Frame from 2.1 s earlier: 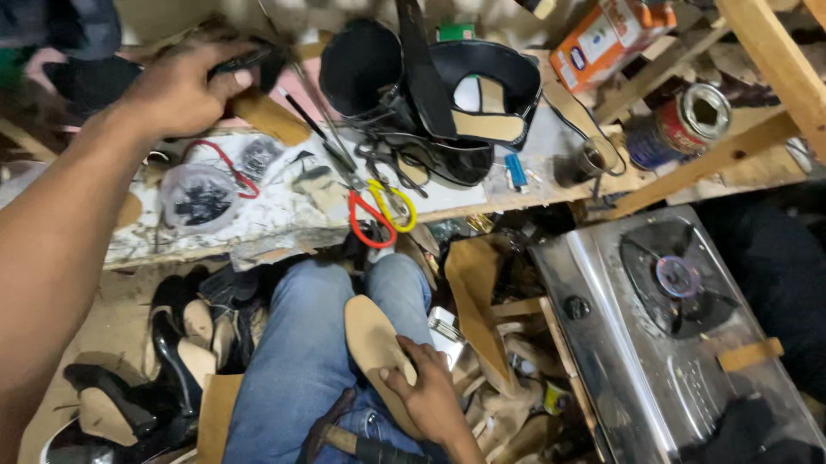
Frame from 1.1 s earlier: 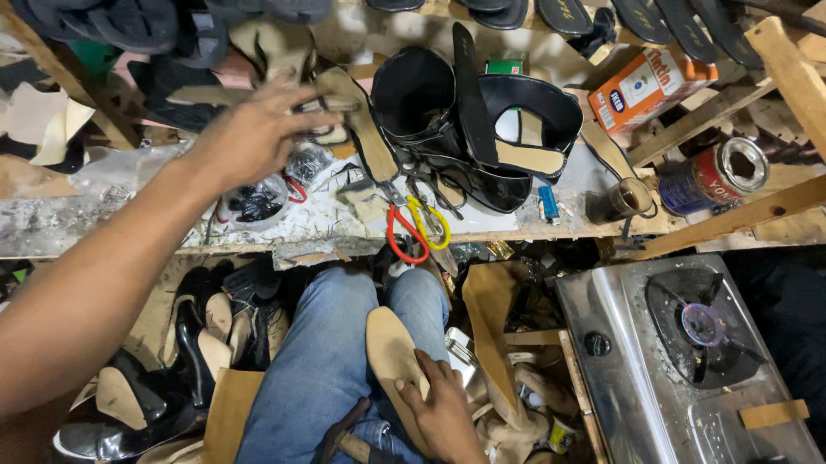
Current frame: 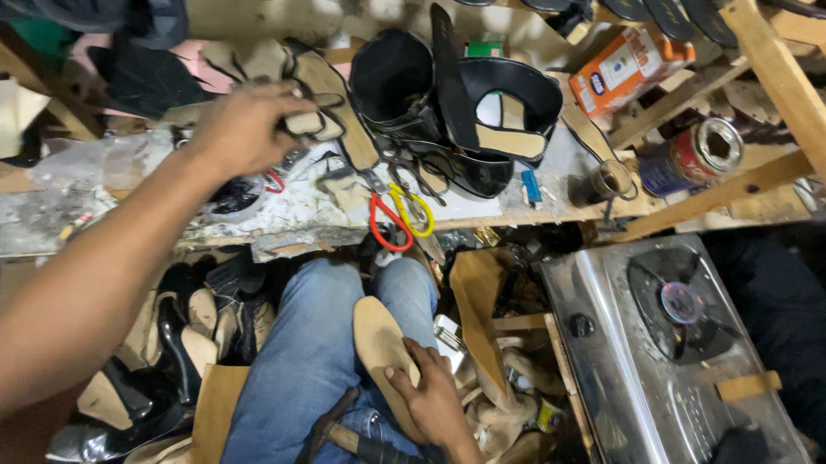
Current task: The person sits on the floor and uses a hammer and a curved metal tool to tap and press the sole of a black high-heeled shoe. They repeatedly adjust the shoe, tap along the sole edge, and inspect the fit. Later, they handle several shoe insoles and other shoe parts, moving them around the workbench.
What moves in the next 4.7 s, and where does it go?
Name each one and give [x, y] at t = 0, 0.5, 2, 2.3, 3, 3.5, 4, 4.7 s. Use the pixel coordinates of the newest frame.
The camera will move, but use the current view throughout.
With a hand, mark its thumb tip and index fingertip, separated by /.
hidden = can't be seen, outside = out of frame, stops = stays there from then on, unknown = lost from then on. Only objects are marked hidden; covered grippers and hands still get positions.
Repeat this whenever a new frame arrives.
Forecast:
tan wooden shoe last: [388, 361] [387, 360] [388, 360] [382, 362] [357, 374] [357, 374] [357, 374] [415, 342]
tan insole with black edge: hidden hidden hidden [225, 104] [243, 183] [213, 218] [323, 214] [295, 137]
tan and black insole: hidden [279, 98] [303, 115] [312, 129] [439, 207] [241, 86] stops
stack of tan and black insoles: [271, 70] [240, 90] [300, 70] [310, 70] stops
left hand: [307, 148]/[314, 106] [217, 132]/[230, 96] [246, 121]/[262, 103] [240, 139]/[258, 131] [213, 210]/[234, 198] [145, 243]/[158, 228] [299, 267]/[296, 234] [359, 250]/[351, 219]
right hand: [390, 371]/[407, 340] [389, 370]/[406, 338] [391, 372]/[407, 340] [386, 350]/[418, 303] [474, 263]/[464, 243] [285, 219]/[288, 182] [340, 308]/[342, 273] [440, 358]/[430, 336]

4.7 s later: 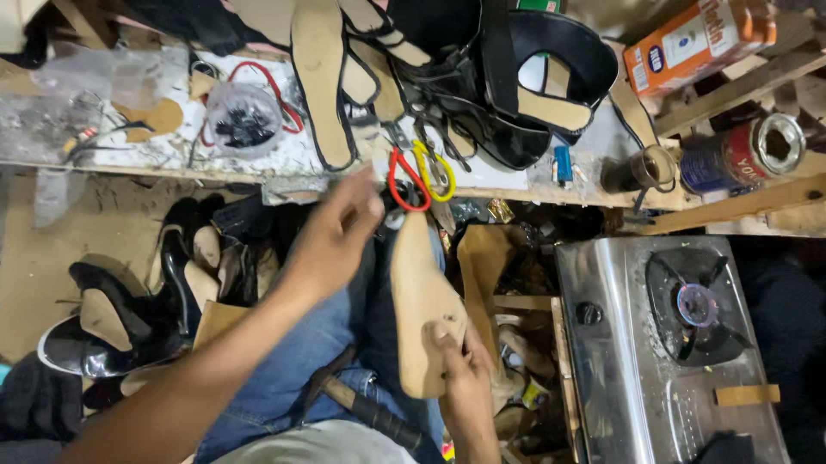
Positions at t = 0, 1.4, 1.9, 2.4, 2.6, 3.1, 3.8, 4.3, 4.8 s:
tan wooden shoe last: [423, 309] [408, 323] [386, 306] [383, 286] [355, 316] [358, 315] [362, 316] [358, 314] [370, 314]
tan and black insole with printed label: [498, 52] [498, 52] [498, 52] [498, 52] [498, 52] [498, 52] [500, 25] outside [486, 0]
left hand: [378, 207]/[372, 173] [322, 219]/[335, 204] [213, 203]/[227, 193] [15, 174]/[32, 161] [70, 174]/[88, 163] [403, 48]/outside [472, 86]/[476, 70] [497, 36]/[502, 14] [489, 42]/[502, 24]
right hand: [446, 328]/[438, 305] [410, 366]/[425, 313] [386, 339]/[393, 298] [391, 322]/[393, 286] [385, 332]/[383, 295] [391, 282]/[396, 253] [402, 298]/[398, 282] [395, 297]/[392, 279] [454, 128]/[477, 83]

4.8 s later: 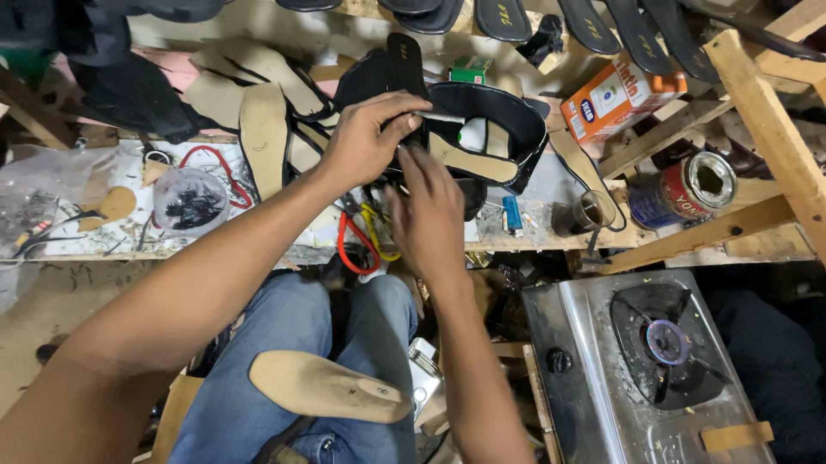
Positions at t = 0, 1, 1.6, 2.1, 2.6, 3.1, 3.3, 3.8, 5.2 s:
tan insole with black edge: [265, 137] [265, 137] [265, 137] [265, 137] [265, 137] [299, 133] [297, 134] [182, 159] [182, 159]
tan and black insole with printed label: [405, 85] [300, 86] [385, 172] [367, 152] [152, 240] [131, 308] [132, 292] [130, 307] [195, 246]
left hand: [413, 119]/[424, 102] [242, 79]/[225, 33] [302, 197]/[270, 148] [223, 213]/[218, 170] [177, 270]/[206, 261] [158, 324]/[197, 328] [143, 309]/[200, 316] [142, 326]/[198, 331] [218, 267]/[253, 278]
right hand: [391, 196]/[406, 154] [362, 192]/[411, 125] [365, 238]/[401, 213] [373, 221]/[400, 189] [271, 147]/[269, 111] [292, 144]/[316, 114] [323, 129]/[312, 131] [270, 103]/[285, 71] [322, 131]/[319, 70]

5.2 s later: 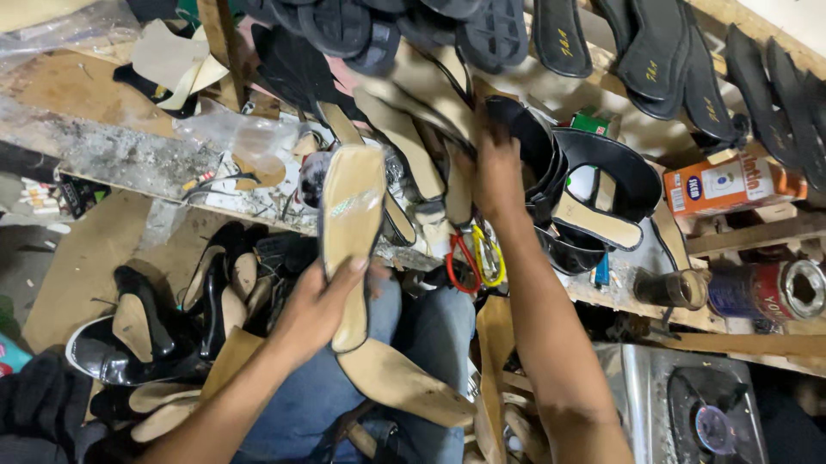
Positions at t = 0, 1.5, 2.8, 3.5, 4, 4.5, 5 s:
tan and black insole with printed label: [350, 238] [439, 146] [442, 137] [448, 147] [442, 154] [452, 155] [458, 167]
stack of tan and black insoles: [432, 97] [511, 154] [525, 178] [512, 172] [552, 187] [559, 189] [613, 195]
darker tan insole with black edge: [460, 183] [584, 156] hidden [585, 153] [599, 147] [590, 151] [580, 156]
left hand: [358, 261]/[376, 276] [475, 181]/[495, 174] [458, 175]/[496, 174] [456, 181]/[503, 180] [461, 191]/[495, 191] [464, 188]/[500, 196] [474, 187]/[504, 176]
right hand: [458, 151]/[481, 98] [511, 236]/[532, 201] [512, 255]/[557, 205] [470, 266]/[535, 208] [487, 257]/[539, 201] [487, 249]/[567, 205] [526, 261]/[595, 223]

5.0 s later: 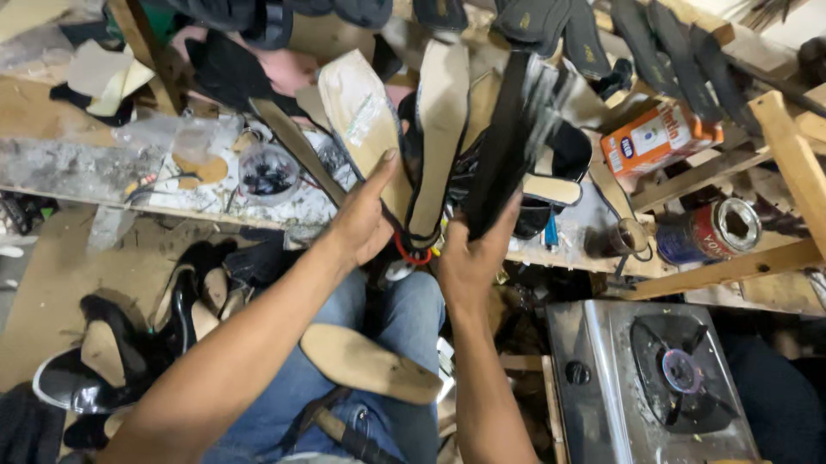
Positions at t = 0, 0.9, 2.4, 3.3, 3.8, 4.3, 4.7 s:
tan and black insole with printed label: [365, 129] [441, 151] [279, 233] [54, 106] [85, 131] stops
stack of tan and black insoles: [516, 142] [541, 163] [432, 151] [398, 213] [266, 229] [248, 237] [276, 230]
darker tan insole with black edge: [480, 110] [455, 180] [401, 180] [130, 136] [140, 163] stops
left hand: [393, 152]/[427, 144] [433, 206]/[426, 165] [254, 217]/[296, 206] [44, 98]/outside [234, 247]/[292, 220] [228, 251]/[268, 234] [242, 245]/[288, 237]
right hand: [455, 217]/[509, 172] [488, 236]/[498, 214] [415, 206]/[406, 202] [391, 247]/[367, 254] [286, 315]/[325, 226] [280, 323]/[313, 251] [311, 304]/[353, 238]

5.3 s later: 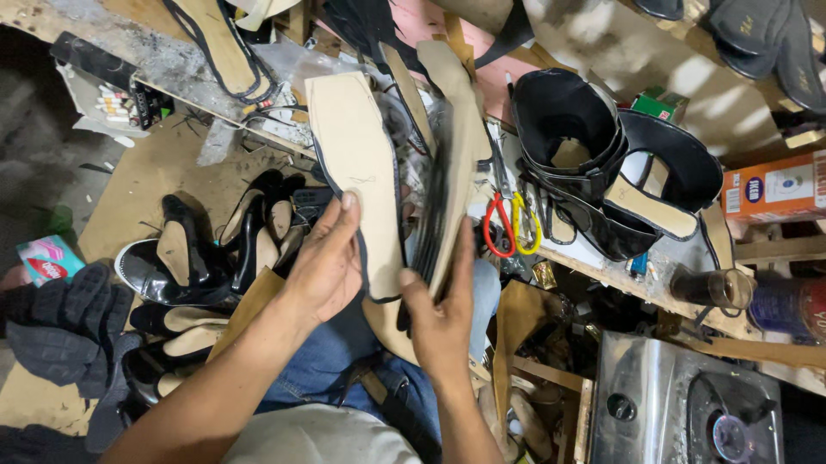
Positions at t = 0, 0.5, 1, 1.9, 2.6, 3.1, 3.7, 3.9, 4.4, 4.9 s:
tan and black insole: [449, 80] [449, 80] [463, 89] hidden hidden hidden hidden hidden hidden hidden
stack of tan and black insoles: [407, 193] [298, 163] [297, 205] [407, 315] [466, 368] [502, 143] [489, 106] stops
nested glossy black shoe uppers: [568, 129] [568, 129] [568, 129] [568, 129] [568, 129] [568, 129] [587, 104] [575, 84] [549, 57] [587, 63]
unfinished black shoe with tan insole: [669, 170] [669, 170] [669, 170] [681, 178] [699, 181] [689, 183] [696, 188] [697, 174] [695, 194] [698, 203]
glossy black shoe upper: [617, 229] [617, 229] [617, 229] [617, 229] [617, 229] [617, 229] [617, 229] [613, 204] [589, 175] [589, 175]
left hand: [344, 204]/[375, 186] [351, 216]/[367, 180] [324, 253]/[341, 225] [389, 360]/[412, 312] [411, 387]/[461, 330] [503, 158]/[488, 74] [580, 133]/[572, 116] [568, 90]/[563, 86] [525, 57]/[527, 51] [587, 81]/[546, 27]
right hand: [401, 277]/[464, 217] [400, 263]/[431, 212] [463, 155]/[484, 119] [631, 217]/[658, 180] [611, 220]/[649, 179] [602, 220]/[638, 189] [608, 217]/[641, 188] [613, 210]/[648, 182] [679, 192]/[692, 185] [688, 186]/[700, 180]

